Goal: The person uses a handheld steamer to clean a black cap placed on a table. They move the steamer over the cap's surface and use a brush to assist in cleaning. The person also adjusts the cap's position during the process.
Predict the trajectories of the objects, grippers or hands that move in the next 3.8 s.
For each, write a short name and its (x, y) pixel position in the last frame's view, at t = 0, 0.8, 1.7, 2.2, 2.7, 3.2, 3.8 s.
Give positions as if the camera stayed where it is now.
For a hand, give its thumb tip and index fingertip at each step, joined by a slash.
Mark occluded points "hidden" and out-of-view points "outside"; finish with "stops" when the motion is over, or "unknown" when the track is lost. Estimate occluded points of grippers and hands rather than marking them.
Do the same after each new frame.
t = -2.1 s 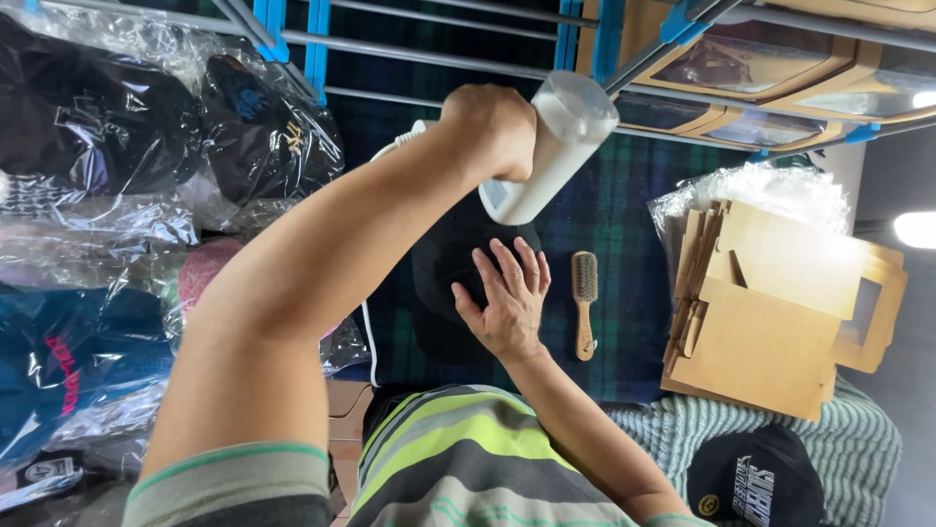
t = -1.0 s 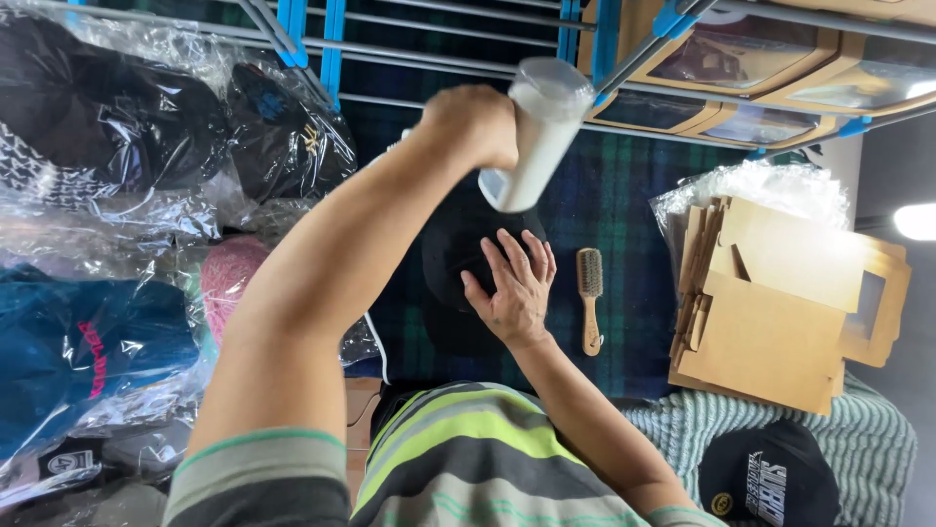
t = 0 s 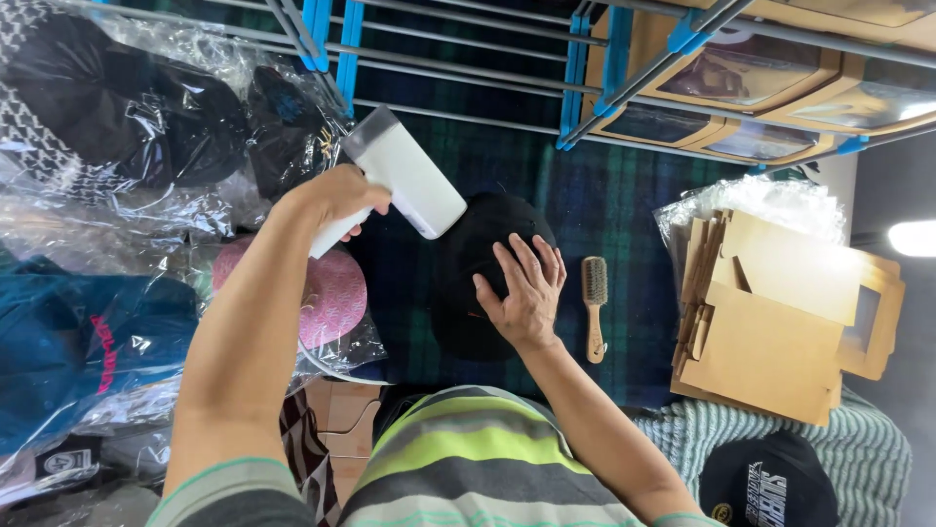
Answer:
white handheld steamer: (404, 176) (551, 178) (379, 254) (428, 225) (476, 210) (382, 253) (374, 268)
black cap with orange logo: (483, 271) (473, 294) (479, 272) (480, 281) (483, 285) (487, 275) (480, 271)
left hand: (388, 213)/(370, 208) (501, 192)/(501, 166) (387, 285)/(384, 289) (412, 264)/(392, 251) (438, 246)/(422, 222) (366, 284)/(355, 314) (378, 303)/(370, 301)
right hand: (477, 275)/(498, 245) (495, 268)/(509, 254) (502, 227)/(508, 195) (469, 278)/(517, 215) (466, 279)/(526, 212) stops

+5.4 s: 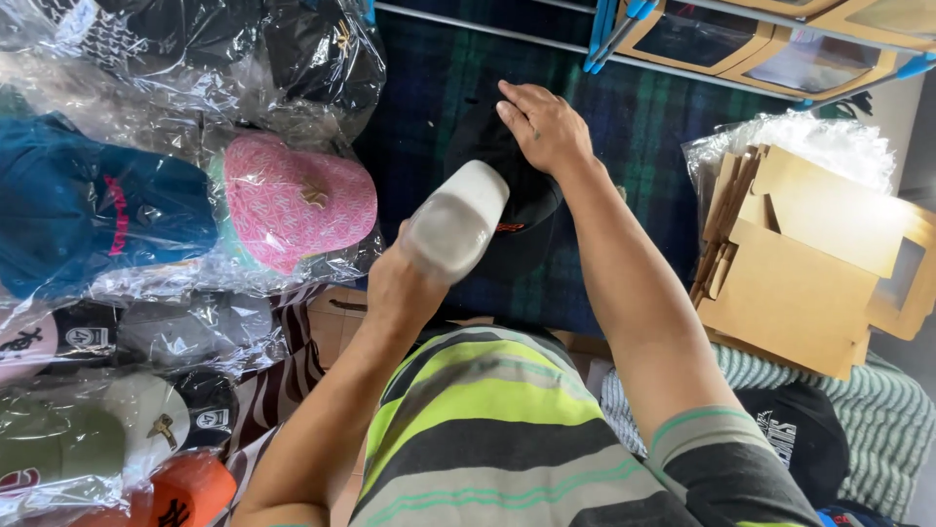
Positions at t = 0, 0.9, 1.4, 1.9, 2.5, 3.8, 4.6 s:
white handheld steamer: (456, 222) (457, 238) (431, 248) (458, 203) (550, 208) (578, 210) (586, 181)
black cap with orange logo: (512, 183) (515, 180) (502, 174) (519, 190) (479, 175) (500, 190) (501, 186)
left hand: (446, 255)/(420, 222) (423, 261)/(417, 255) (436, 258)/(420, 230) (453, 242)/(413, 199) (537, 274)/(517, 232) (521, 112)/(525, 92) (517, 109)/(519, 92)
right hand: (504, 104)/(503, 82) (504, 106)/(503, 84) (501, 106)/(500, 84) (503, 108)/(501, 88) (513, 293)/(523, 255) (564, 251)/(587, 251) (575, 234)/(598, 205)

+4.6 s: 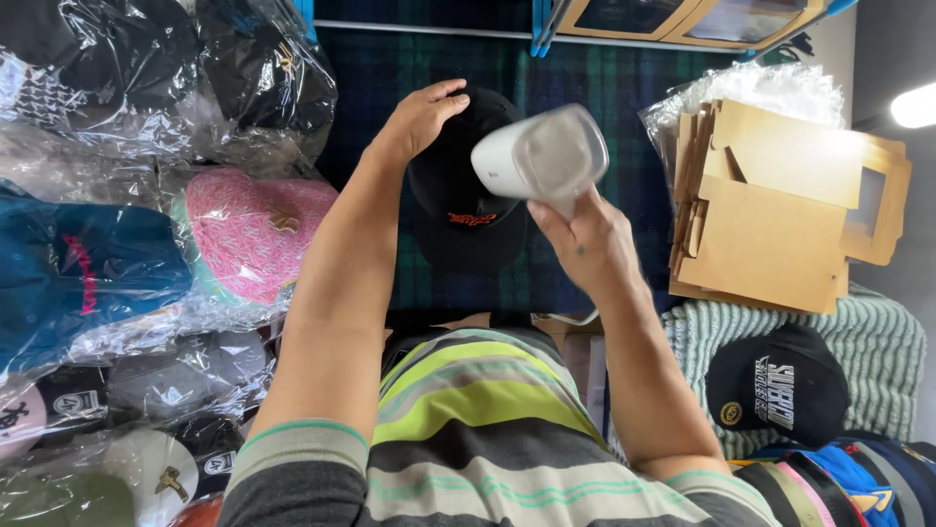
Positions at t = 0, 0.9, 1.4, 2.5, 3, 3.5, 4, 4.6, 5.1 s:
white handheld steamer: (540, 158) (553, 126) (588, 186) (441, 245) (401, 221) (555, 219) (430, 229) (525, 274) (528, 260)
black cap with orange logo: (462, 179) (472, 185) (473, 186) (476, 166) (471, 162) (469, 172) stops
left hand: (463, 99)/(463, 83) (504, 99)/(506, 95) (504, 97)/(500, 92) (399, 230)/(421, 235) (373, 232)/(410, 235) (419, 240)/(417, 236) (381, 232)/(422, 233) (427, 243)/(424, 235) (424, 240)/(428, 234)
right hand: (538, 212)/(557, 181) (551, 181)/(569, 164) (584, 207)/(573, 223) (455, 282)/(476, 252) (432, 262)/(450, 238) (566, 258)/(592, 248) (443, 270)/(463, 237) (554, 307)/(574, 285) (541, 294)/(569, 281)

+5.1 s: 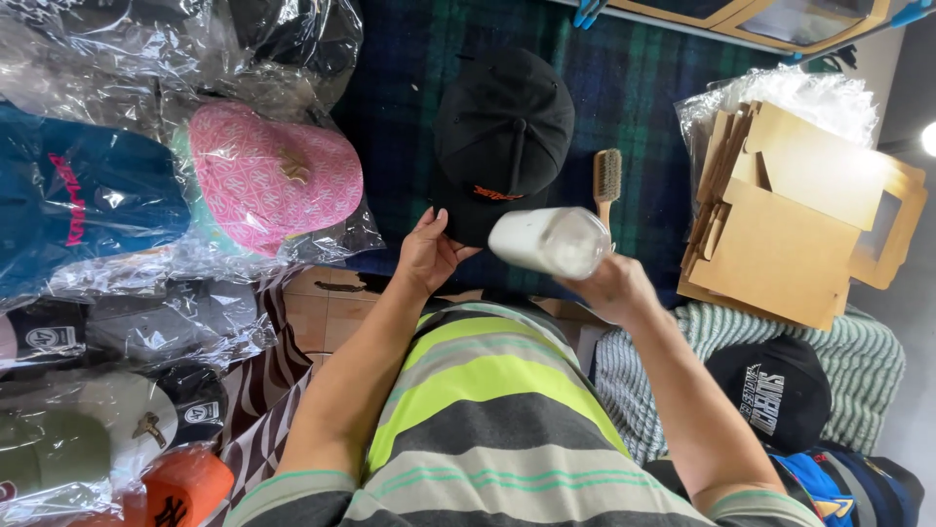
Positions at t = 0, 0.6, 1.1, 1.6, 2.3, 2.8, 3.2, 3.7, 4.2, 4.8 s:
white handheld steamer: (550, 243) (455, 194) (554, 220) (600, 233) (547, 252) (554, 227) (573, 212) (575, 216) (603, 199) (681, 195)
left hand: (442, 209)/(446, 203) (394, 192)/(445, 194) (438, 205)/(443, 199) (520, 118)/(520, 74) (548, 91)/(538, 48) (545, 84)/(533, 44) (546, 84)/(534, 43) (545, 83)/(533, 45) (545, 83)/(531, 46) (501, 75)/(493, 47)
right hand: (560, 280)/(589, 270) (463, 244)/(492, 222) (563, 260)/(593, 236) (590, 275)/(613, 259) (570, 272)/(578, 252) (550, 283)/(577, 246) (550, 259)/(570, 235) (570, 241)/(577, 234) (590, 227)/(581, 235) (616, 237)/(625, 225)

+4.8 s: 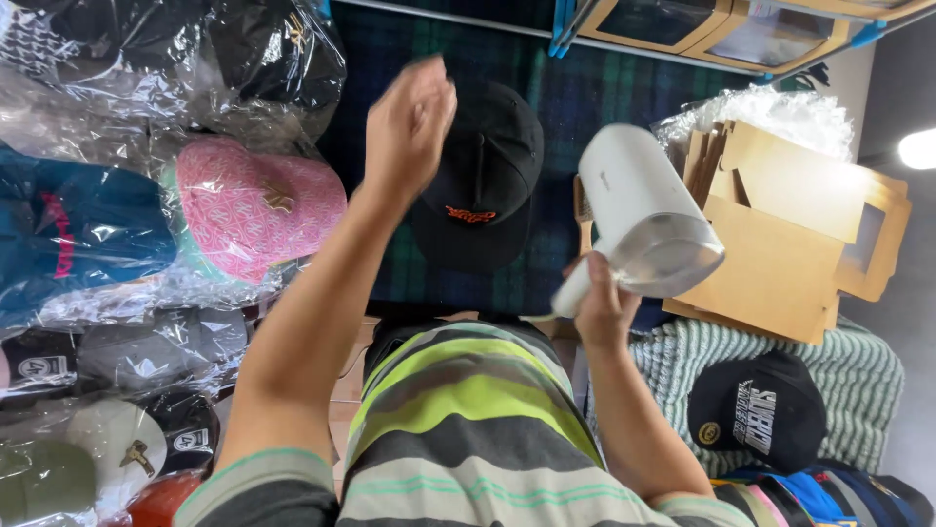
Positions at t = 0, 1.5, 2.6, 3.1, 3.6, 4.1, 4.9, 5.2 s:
white handheld steamer: (643, 212) (400, 208) (424, 180) (382, 269) (530, 267) (474, 268) (473, 270) (530, 275)
left hand: (456, 104)/(451, 78) (420, 247)/(380, 217) (444, 233)/(416, 193) (454, 304)/(445, 269) (460, 275)/(472, 268) (501, 109)/(506, 81) (499, 107)/(504, 81) (488, 97)/(495, 73)
right hand: (583, 255)/(593, 243) (464, 92)/(458, 71) (462, 95)/(455, 73) (505, 124)/(497, 111) (536, 315)/(545, 285) (503, 310)/(507, 274) (504, 311)/(508, 274) (556, 317)/(560, 279)

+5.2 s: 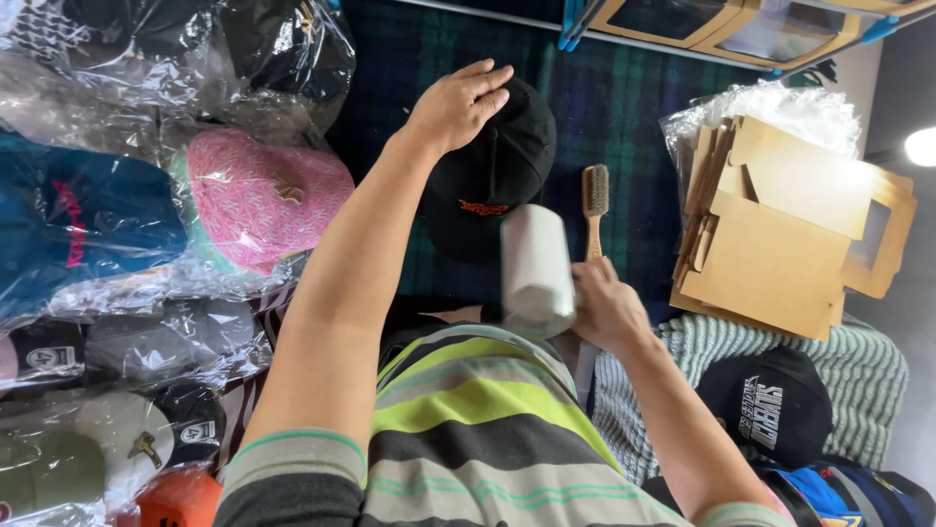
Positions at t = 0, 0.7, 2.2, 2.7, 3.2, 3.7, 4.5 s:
white handheld steamer: (537, 269) (619, 126) (620, 68) (597, 180) (504, 136) outside (387, 41)
wooden brush: (594, 214) (594, 214) (594, 214) (594, 214) (594, 214) (592, 213) (571, 120)
left hand: (498, 89)/(504, 66) (452, 73)/(457, 83) (435, 239)/(423, 225) (431, 106)/(436, 101) (535, 217)/(512, 144) (183, 33)/outside (388, 90)/(354, 64)
right hand: (563, 311)/(566, 273) (606, 171)/(611, 186) (616, 110)/(619, 120) (608, 197)/(598, 214) (500, 221)/(525, 199) (586, 230)/(589, 239) (577, 151)/(573, 129)

